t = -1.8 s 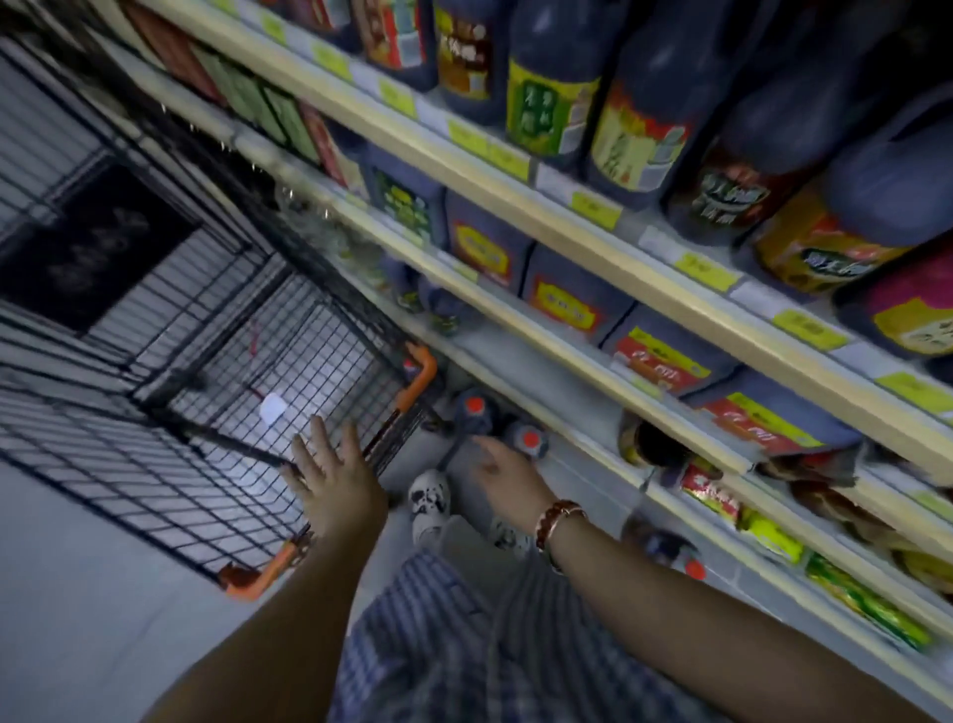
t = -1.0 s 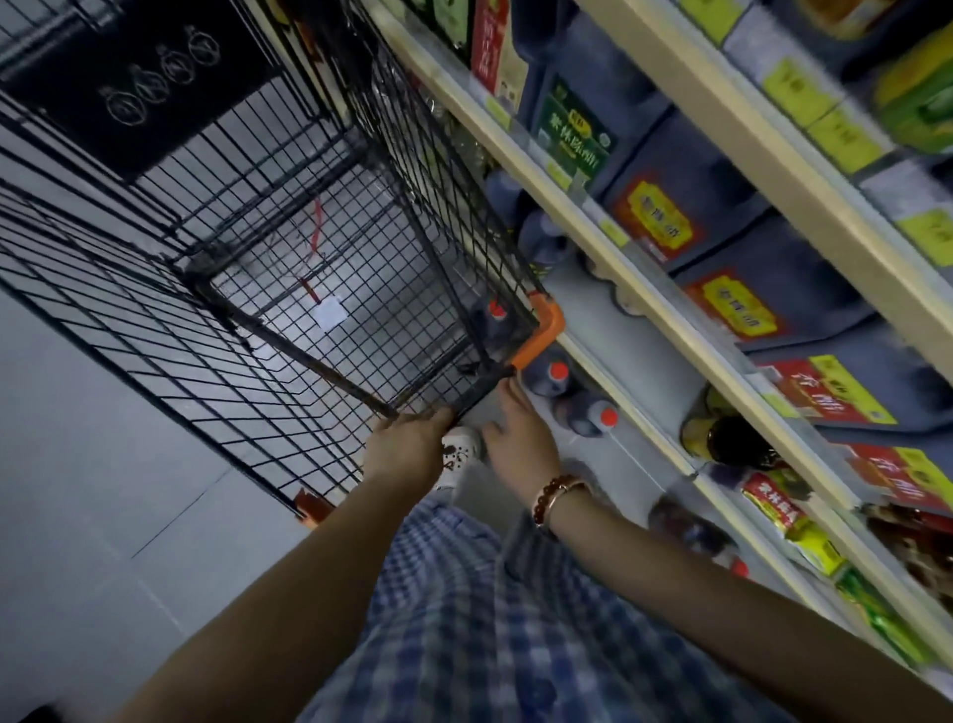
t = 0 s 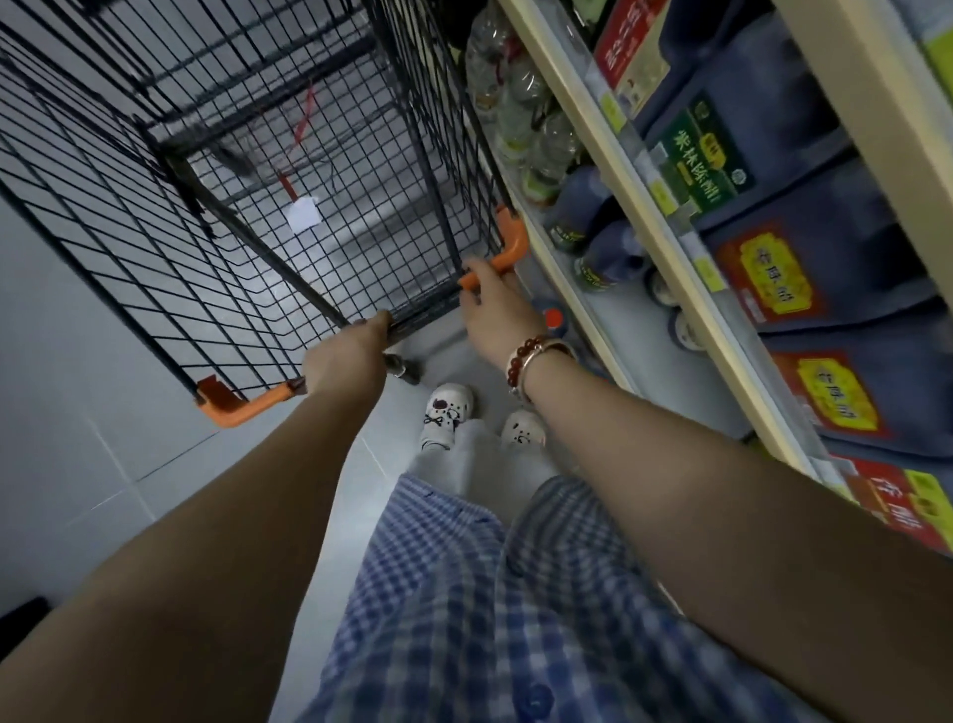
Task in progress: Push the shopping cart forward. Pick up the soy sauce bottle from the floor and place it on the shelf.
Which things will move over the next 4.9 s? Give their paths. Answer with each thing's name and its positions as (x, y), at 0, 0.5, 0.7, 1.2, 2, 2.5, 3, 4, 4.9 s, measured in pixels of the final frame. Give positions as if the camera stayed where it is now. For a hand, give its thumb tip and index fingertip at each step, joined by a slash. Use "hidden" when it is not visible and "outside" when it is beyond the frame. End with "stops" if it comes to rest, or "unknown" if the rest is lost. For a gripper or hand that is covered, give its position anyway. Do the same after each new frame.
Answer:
black wire shopping cart with orange corners: (276, 186) (254, 121) (480, 291) (480, 291) (480, 291) (480, 291) (480, 291) hidden hidden
dark jug with red cap and red label: (623, 442) (623, 442) (623, 442) (623, 442) (627, 446) (627, 442) (673, 475) (727, 419) (756, 384)
left hand: (355, 344)/(377, 325) (391, 290)/(390, 213) (501, 339)/(539, 286) (650, 463)/(687, 436) (661, 412)/(664, 414) (625, 424)/(622, 438) (669, 445)/(676, 467) (718, 405)/(728, 406) (702, 409)/(727, 378)
right hand: (463, 289)/(459, 265) (474, 323)/(484, 248) (543, 418)/(573, 370) (661, 558)/(670, 540) (616, 449)/(620, 449) (623, 448)/(627, 445) (658, 485)/(666, 477) (748, 419)/(752, 421) (759, 403)/(762, 393)

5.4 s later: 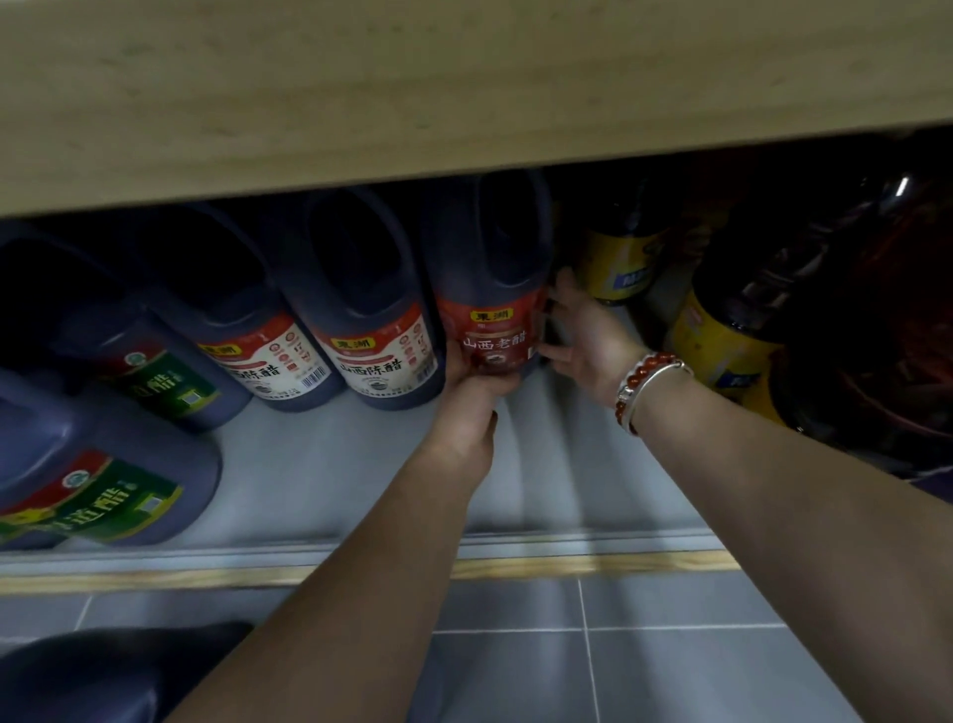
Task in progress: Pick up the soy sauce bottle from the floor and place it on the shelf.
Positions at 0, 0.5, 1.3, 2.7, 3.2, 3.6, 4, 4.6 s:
dark jug with red cap and red label: (491, 276) (487, 252) stops
dark jug with red cap and red label: outside outside outside (672, 700) (649, 599) (629, 512) (609, 420) (588, 345)
left hand: (519, 382)/(474, 318) (645, 506)/(641, 468) outside (588, 635)/(617, 670) unknown
right hand: (557, 265)/(535, 280) (717, 568)/(699, 533) outside (682, 691)/outside unknown

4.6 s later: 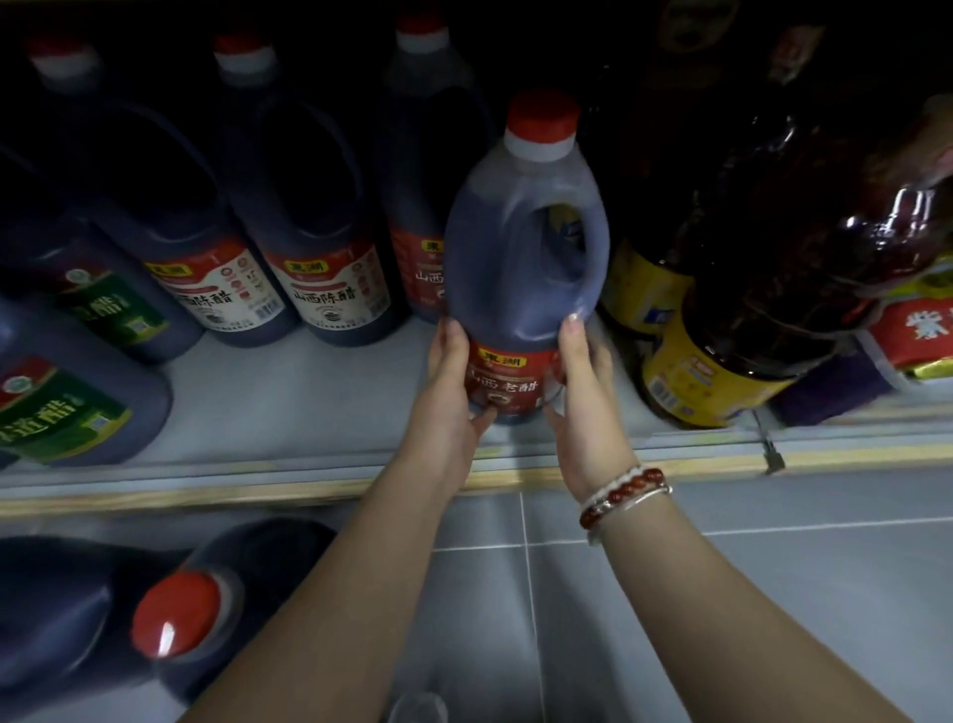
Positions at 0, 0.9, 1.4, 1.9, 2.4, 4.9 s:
dark jug with red cap and red label: (524, 261) (572, 167) (564, 162) stops
dark jug with red cap and red label: outside outside outside outside outside (305, 311)
left hand: (459, 316)/(468, 311) (548, 323)/(543, 268) (554, 362)/(548, 322) outside outside (217, 305)/(286, 289)
right hand: (561, 312)/(565, 319) (584, 212)/(599, 211) (598, 334)/(607, 306) outside/(864, 722) outside (313, 291)/(285, 274)

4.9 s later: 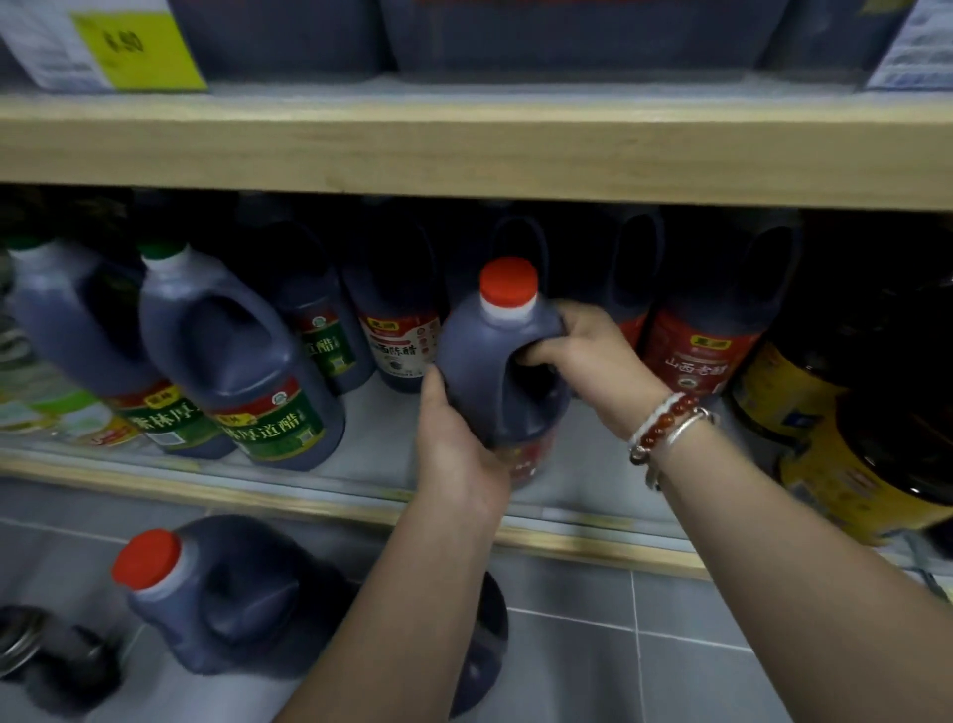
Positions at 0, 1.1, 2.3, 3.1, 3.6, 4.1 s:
dark jug with red cap and red label: (503, 373) (611, 377) (792, 372) stops
left hand: (448, 360)/(490, 354) (544, 354)/(552, 365) (745, 390)/(723, 370) outside outside outside
right hand: (525, 360)/(508, 344) (633, 378)/(632, 367) (802, 409)/(782, 418) outside unknown

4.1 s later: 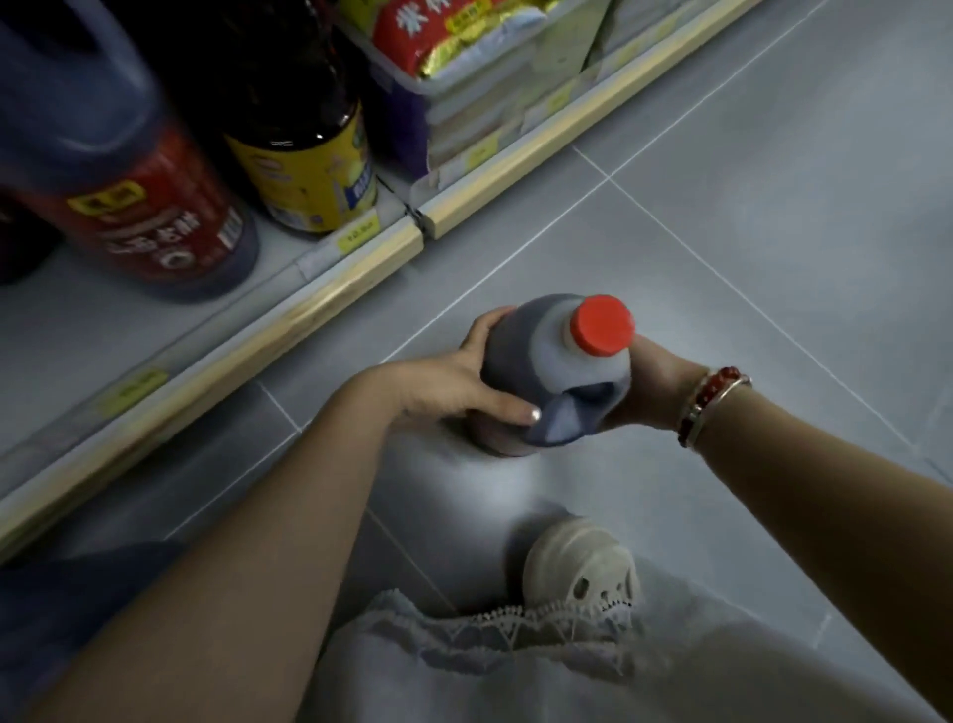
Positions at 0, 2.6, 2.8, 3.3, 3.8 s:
dark jug with red cap and red label: (551, 373) outside outside outside outside
left hand: (538, 424)/(523, 308) outside outside outside outside
right hand: (564, 357)/(552, 363) outside outside outside outside

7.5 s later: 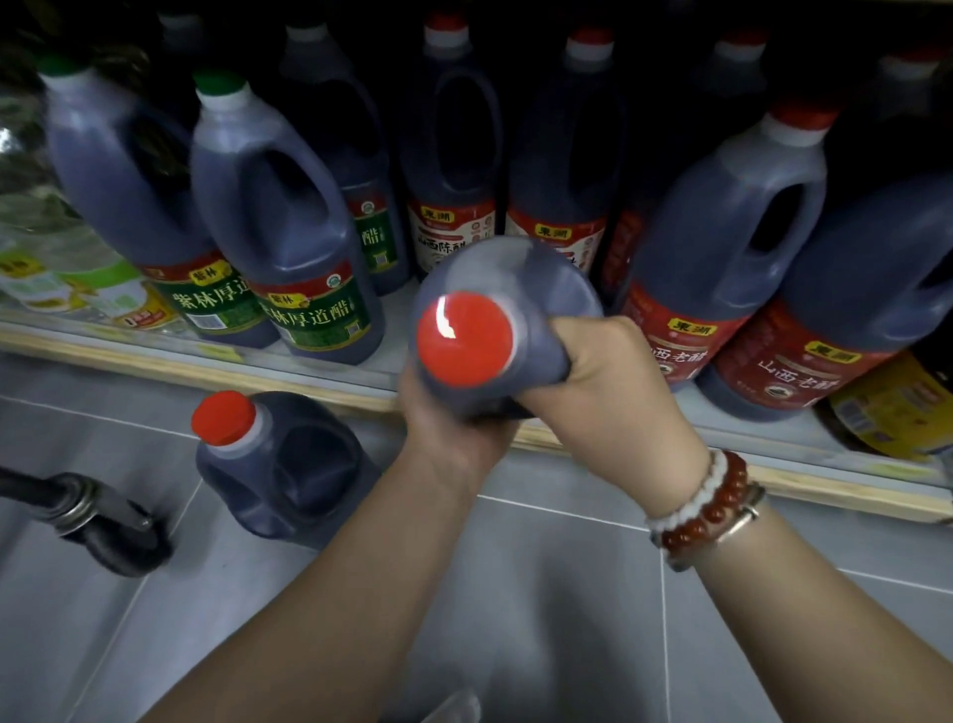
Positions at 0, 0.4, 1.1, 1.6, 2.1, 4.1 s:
dark jug with red cap and white label: hidden (536, 261) (574, 249) (570, 243) (576, 239) (531, 260)
dark jug with red cap and white label: (283, 465) (283, 465) (283, 465) (283, 465) (283, 465) (476, 453)

